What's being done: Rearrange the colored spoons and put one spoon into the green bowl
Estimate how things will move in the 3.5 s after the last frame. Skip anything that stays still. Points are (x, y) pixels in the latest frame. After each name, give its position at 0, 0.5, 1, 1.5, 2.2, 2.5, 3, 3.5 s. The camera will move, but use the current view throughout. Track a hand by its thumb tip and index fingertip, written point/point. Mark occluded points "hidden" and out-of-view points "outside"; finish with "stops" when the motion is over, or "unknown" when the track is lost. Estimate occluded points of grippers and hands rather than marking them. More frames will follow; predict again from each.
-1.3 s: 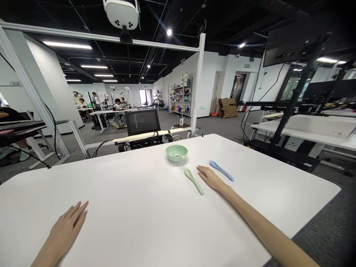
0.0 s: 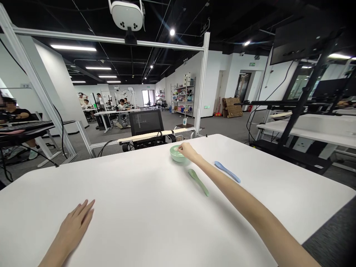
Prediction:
beige spoon: (179, 153) (165, 193) stops
green spoon: (199, 182) (199, 182) (199, 182) (204, 176) (218, 173) stops
blue spoon: (228, 171) (228, 171) (228, 171) (228, 171) (226, 170) (213, 172) (199, 181) (200, 182)
right hand: (179, 151)/(179, 154) (167, 198)/(164, 200) (166, 189)/(167, 182) (202, 177)/(202, 181) (228, 170)/(229, 173) (210, 170)/(215, 178) (195, 179)/(201, 189) (218, 171)/(221, 171)

